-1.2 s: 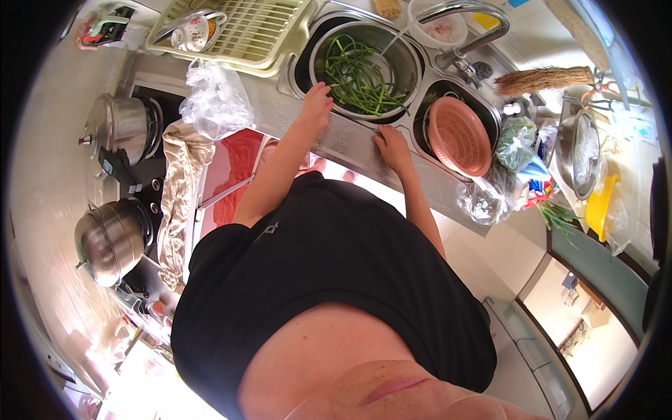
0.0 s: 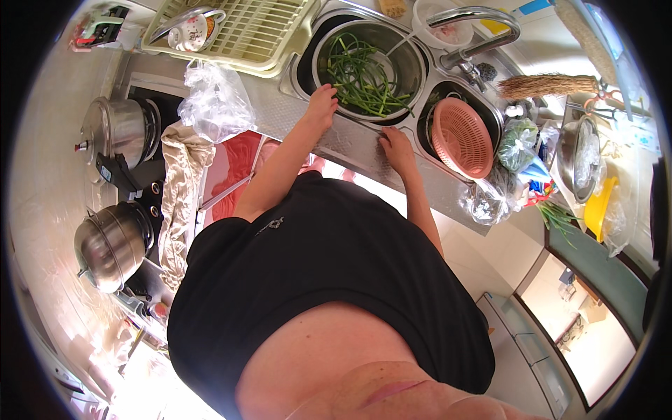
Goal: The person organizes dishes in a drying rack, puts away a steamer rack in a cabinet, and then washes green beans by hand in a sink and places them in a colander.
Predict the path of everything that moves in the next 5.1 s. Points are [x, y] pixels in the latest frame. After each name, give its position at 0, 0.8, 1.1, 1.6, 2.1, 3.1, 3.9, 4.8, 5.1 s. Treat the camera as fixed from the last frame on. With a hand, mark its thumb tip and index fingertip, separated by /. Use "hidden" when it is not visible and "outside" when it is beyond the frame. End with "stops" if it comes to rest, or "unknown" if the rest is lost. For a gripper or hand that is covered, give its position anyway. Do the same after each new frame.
left hand: [335, 89]/[331, 84] [332, 90]/[329, 86] [333, 90]/[329, 85] [339, 82]/[332, 80] [349, 60]/[328, 65] [345, 82]/[332, 72] [378, 109]/[369, 99] [340, 120]/[339, 99] [338, 129]/[338, 105]
right hand: [382, 140]/[385, 129] [383, 140]/[385, 129] [383, 139]/[386, 129] [356, 102]/[355, 80] [349, 77]/[364, 54] [476, 96]/[484, 88] [407, 116]/[408, 102] [403, 148]/[406, 139] [468, 107]/[475, 104]

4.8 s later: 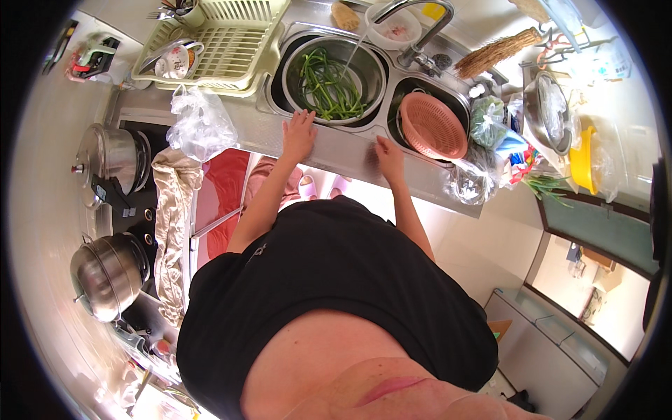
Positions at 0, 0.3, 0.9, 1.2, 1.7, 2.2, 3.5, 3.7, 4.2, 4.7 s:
red cabinet door: hidden hidden hidden hidden hidden hidden [281, 156] [281, 156] [286, 159] [263, 179]
red cabinet door: hidden hidden hidden hidden hidden hidden [408, 203] [408, 203] [401, 205] [381, 223]
right hand: [378, 146]/[379, 137] [431, 95]/[437, 92] [436, 66]/[437, 66] [437, 51]/[440, 54] [438, 55]/[441, 56] [431, 69]/[435, 66] [395, 188]/[393, 181] [379, 183]/[374, 178] [384, 169]/[379, 162] [385, 215]/[370, 210]

